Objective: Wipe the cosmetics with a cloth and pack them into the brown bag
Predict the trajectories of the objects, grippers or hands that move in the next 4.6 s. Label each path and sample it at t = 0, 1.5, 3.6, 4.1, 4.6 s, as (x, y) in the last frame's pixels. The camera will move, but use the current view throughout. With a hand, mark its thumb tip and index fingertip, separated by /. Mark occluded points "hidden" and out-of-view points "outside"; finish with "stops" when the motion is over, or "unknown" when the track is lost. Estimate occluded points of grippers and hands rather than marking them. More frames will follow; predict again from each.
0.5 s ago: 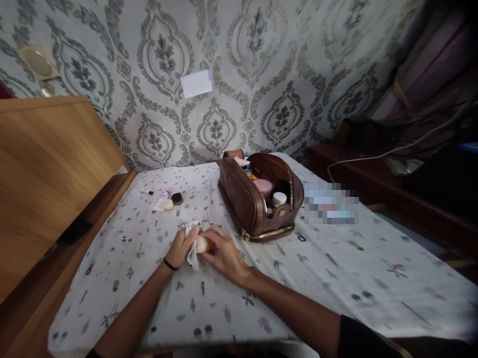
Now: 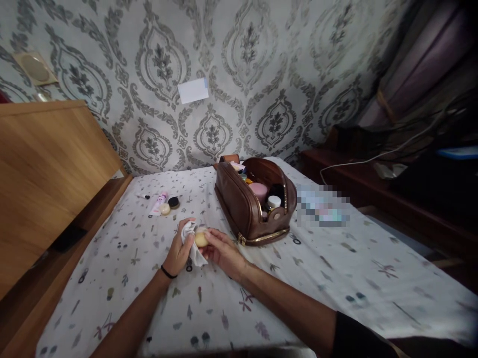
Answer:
white cloth: (192, 246) (188, 251) hidden (257, 225) hidden
cream jar with gold lid: (201, 238) (197, 243) hidden hidden (286, 190)
left hand: (192, 231)/(194, 221) (190, 228)/(186, 241) (252, 210)/(258, 199) (247, 211)/(257, 198) (239, 206)/(240, 202)
right hand: (205, 232)/(203, 235) (197, 246)/(195, 238) unknown

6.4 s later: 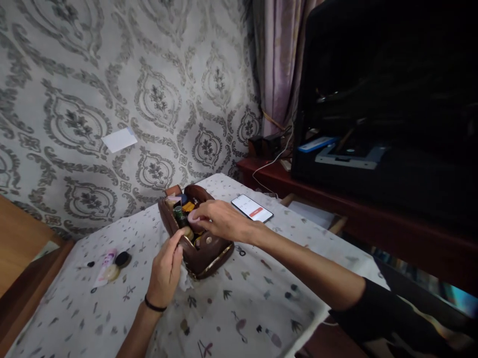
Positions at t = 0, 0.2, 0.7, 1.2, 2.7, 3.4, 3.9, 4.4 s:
white cloth: (183, 275) hidden hidden hidden (131, 269) (140, 294) (132, 308) (133, 308)
small jar with black lid: (122, 260) (122, 260) (122, 260) (122, 260) hidden hidden (156, 288) (157, 293)
left hand: (179, 247)/(185, 230) (180, 246)/(184, 230) (180, 247)/(185, 231) (180, 246)/(185, 230) (132, 258)/(126, 254) (139, 285)/(141, 288) (137, 292)/(133, 311) (134, 293)/(136, 288)
right hand: (197, 221)/(193, 223) (190, 228)/(186, 229) (187, 228)/(186, 230) (189, 228)/(187, 228) (144, 315)/(159, 322) (154, 311)/(147, 299) (150, 310)/(146, 280) (148, 314)/(142, 293)

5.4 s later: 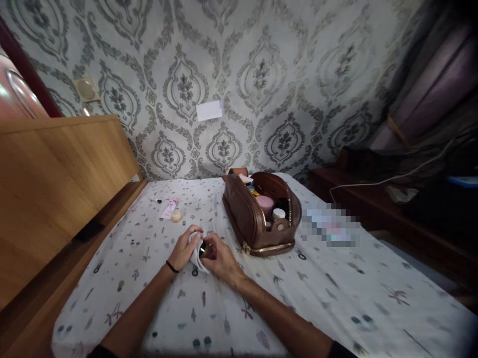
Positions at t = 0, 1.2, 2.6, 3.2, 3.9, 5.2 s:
white cloth: (196, 254) hidden (196, 255) (196, 255) (201, 257) (247, 239)
small jar with black lid: (205, 249) (201, 247) (204, 248) (203, 246) (208, 241) (327, 210)
right hand: (200, 259)/(201, 244) (196, 256)/(197, 237) (201, 258)/(199, 241) (201, 258)/(200, 240) (202, 243)/(206, 240) (334, 213)/(320, 204)

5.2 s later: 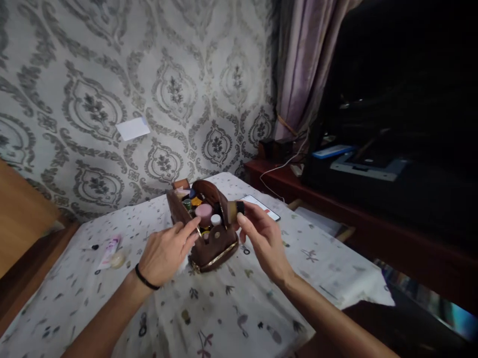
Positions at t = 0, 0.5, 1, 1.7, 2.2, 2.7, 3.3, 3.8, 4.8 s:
white cloth: (184, 264) (191, 258) (191, 257) hidden hidden hidden hidden hidden (192, 257)
small jar with black lid: (236, 211) (224, 212) (198, 218) (204, 226) (201, 224) (199, 222) (201, 224) (203, 226) (206, 228)
left hand: (193, 234)/(198, 221) (187, 234)/(192, 223) (188, 233)/(194, 222) (188, 234)/(195, 222) (187, 235)/(194, 222) (187, 235)/(194, 222) (188, 236)/(194, 222) (188, 236)/(194, 223) (182, 241)/(188, 227)
right hand: (237, 213)/(233, 205) (222, 218)/(224, 204) (202, 226)/(194, 214) (208, 221)/(204, 228) (206, 225)/(200, 226) (198, 222)/(198, 215) (207, 227)/(202, 231) (206, 227)/(205, 229) (234, 281)/(233, 293)

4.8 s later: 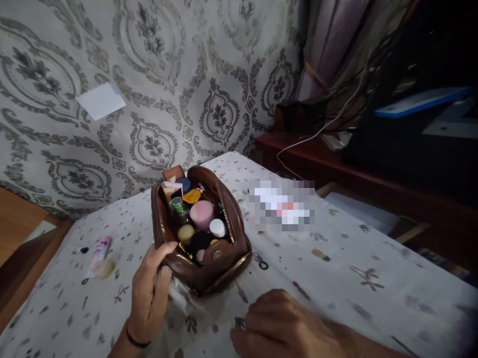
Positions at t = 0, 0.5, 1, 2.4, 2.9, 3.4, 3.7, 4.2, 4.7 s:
white cloth: (178, 292) (180, 299) (177, 293) (101, 293) (91, 294) (82, 295) (77, 296) (122, 343) outside
pink and white tube: (99, 257) (99, 257) (99, 257) (99, 257) (99, 257) (96, 253) (65, 272) (131, 344) outside
left hand: (165, 265)/(173, 243) (164, 266)/(172, 246) (166, 265)/(175, 244) (91, 268)/(99, 257) (87, 247)/(94, 242) (108, 250)/(102, 250) (84, 260)/(86, 261) (134, 315)/(133, 300) (127, 307)/(140, 325)
right hand: (244, 341)/(243, 353) (240, 293)/(241, 314) (188, 239)/(187, 248) unknown

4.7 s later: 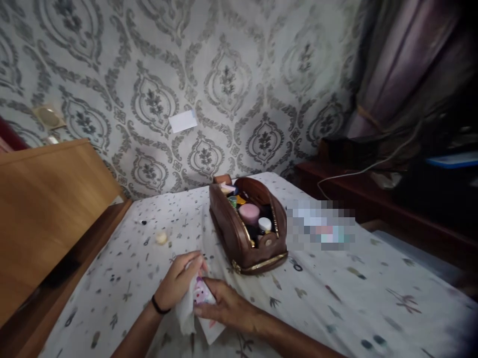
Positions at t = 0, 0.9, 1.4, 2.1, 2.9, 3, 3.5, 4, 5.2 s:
white cloth: (186, 308) (221, 318) (212, 316) (233, 250) (230, 247) (230, 246) (231, 246) (231, 247) (147, 250)
pink and white tube: (207, 309) (215, 273) (216, 273) (333, 258) (293, 230) (277, 222) (247, 219) stops
left hand: (204, 255)/(204, 274) (215, 283)/(205, 258) (211, 278)/(205, 262) (239, 236)/(244, 224) (235, 239)/(241, 224) (235, 239)/(240, 224) (236, 238)/(242, 224) (236, 239)/(242, 222) (147, 228)/(152, 227)
right hand: (193, 315)/(194, 307) (215, 259)/(210, 269) (219, 279)/(212, 253) (336, 248)/(321, 237) (296, 226)/(283, 208) (279, 220)/(269, 203) (247, 220)/(237, 208) (252, 229)/(241, 220) (187, 272)/(198, 285)

